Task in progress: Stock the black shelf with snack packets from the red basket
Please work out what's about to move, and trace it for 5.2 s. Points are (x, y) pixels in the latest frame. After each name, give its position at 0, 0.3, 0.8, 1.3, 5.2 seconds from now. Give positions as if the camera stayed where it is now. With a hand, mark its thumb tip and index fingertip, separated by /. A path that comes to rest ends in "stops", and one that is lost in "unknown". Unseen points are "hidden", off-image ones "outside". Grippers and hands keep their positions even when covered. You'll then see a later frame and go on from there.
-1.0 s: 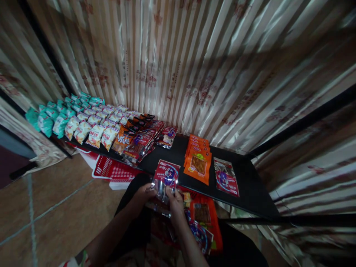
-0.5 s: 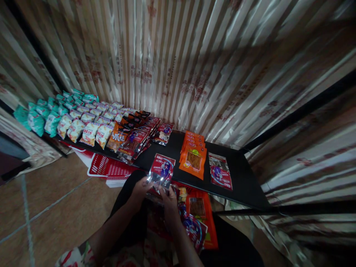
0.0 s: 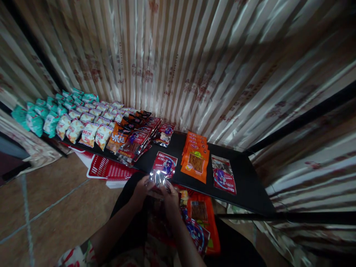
red and silver snack packet: (161, 172) (161, 168) (163, 165) (164, 158) (166, 146)
left hand: (156, 183)/(156, 179) (154, 179)/(155, 177) (155, 173)/(156, 170) (156, 167)/(156, 164) (172, 148)/(176, 147)
right hand: (161, 184)/(161, 178) (161, 178)/(160, 174) (165, 168)/(164, 169) (168, 160)/(166, 161) (170, 154)/(174, 151)

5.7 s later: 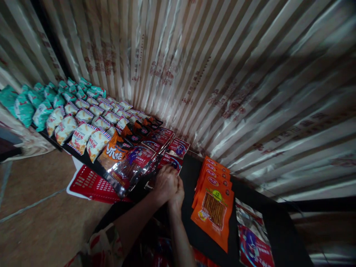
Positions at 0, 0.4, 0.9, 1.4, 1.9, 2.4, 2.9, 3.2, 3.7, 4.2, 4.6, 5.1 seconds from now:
left hand: (176, 175)/(179, 173) (172, 172)/(174, 166) (169, 169)/(171, 163) (170, 170)/(171, 161) (170, 170)/(170, 162) (170, 172)/(169, 161) (171, 172)/(169, 161) (170, 172)/(168, 161) (170, 173)/(168, 161) (170, 172)/(169, 161) (171, 171)/(170, 161) (179, 191)/(184, 183)
right hand: (172, 177)/(172, 171) (171, 173)/(176, 169) (173, 172)/(178, 168) (174, 174)/(179, 169) (173, 162)/(172, 156) (172, 163)/(173, 155) (172, 162)/(172, 155) (171, 160)/(168, 153) (169, 161)/(166, 154) (171, 162)/(167, 153) (177, 168)/(173, 158) (184, 188)/(179, 177)

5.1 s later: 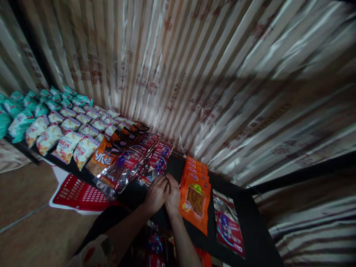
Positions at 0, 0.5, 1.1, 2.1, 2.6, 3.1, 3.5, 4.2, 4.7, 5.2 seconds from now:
red and silver snack packet: hidden hidden (153, 264) outside outside (156, 261) (153, 259) (149, 240) (144, 229) (148, 203)
left hand: (165, 188)/(169, 180) (168, 259)/(178, 247) outside/(153, 265) (153, 265)/(154, 264) (150, 255)/(150, 252) (147, 248)/(148, 248) (144, 241)/(146, 240) (137, 231)/(140, 228) (136, 223)/(136, 206) (137, 216)/(139, 201)
right hand: (169, 184)/(165, 176) (177, 248)/(171, 233) outside/(159, 260) outside/(178, 250) outside/(176, 252) unknown

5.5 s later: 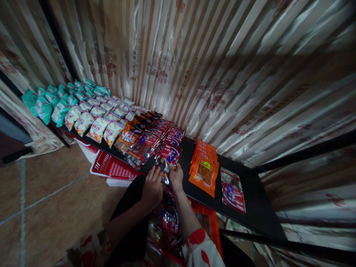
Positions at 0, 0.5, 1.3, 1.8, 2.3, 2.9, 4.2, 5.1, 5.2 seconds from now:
left hand: (161, 183)/(163, 172) (157, 181)/(161, 171) (160, 175)/(163, 169) (168, 158)/(169, 152) (169, 159)/(170, 152) (168, 159)/(170, 153) (185, 196)/(188, 190) (162, 211)/(166, 205) (162, 211)/(166, 206)
right hand: (172, 164)/(170, 165) (170, 163)/(169, 164) (169, 164)/(173, 159) (170, 164)/(173, 159) (172, 162)/(172, 159) (170, 157)/(171, 153) (192, 193)/(187, 185) (180, 221)/(180, 215) (180, 220)/(180, 215)

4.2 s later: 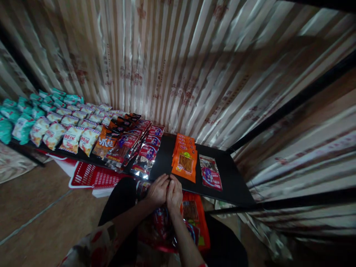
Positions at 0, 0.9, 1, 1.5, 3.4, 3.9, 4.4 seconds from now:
red and silver snack packet: (161, 213) (160, 212) (160, 212) (162, 214) (167, 199) (166, 198) (164, 194)
left hand: (168, 187)/(171, 181) (151, 207)/(155, 201) (151, 207)/(155, 202) (155, 209)/(158, 210) (160, 190)/(159, 193) (158, 188)/(158, 182) (157, 187)/(161, 186)
right hand: (173, 182)/(169, 177) (169, 212)/(169, 207) (169, 211)/(169, 207) (172, 207)/(172, 204) (170, 202)/(168, 200) (169, 197)/(168, 196) unknown

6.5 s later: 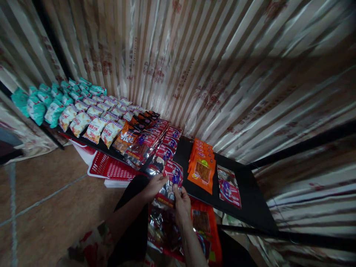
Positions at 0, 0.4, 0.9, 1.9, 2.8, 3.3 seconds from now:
red and silver snack packet: (170, 182) (167, 174) (164, 164) stops
right hand: (175, 186)/(174, 185) (172, 172)/(173, 172) (169, 161)/(171, 161) stops

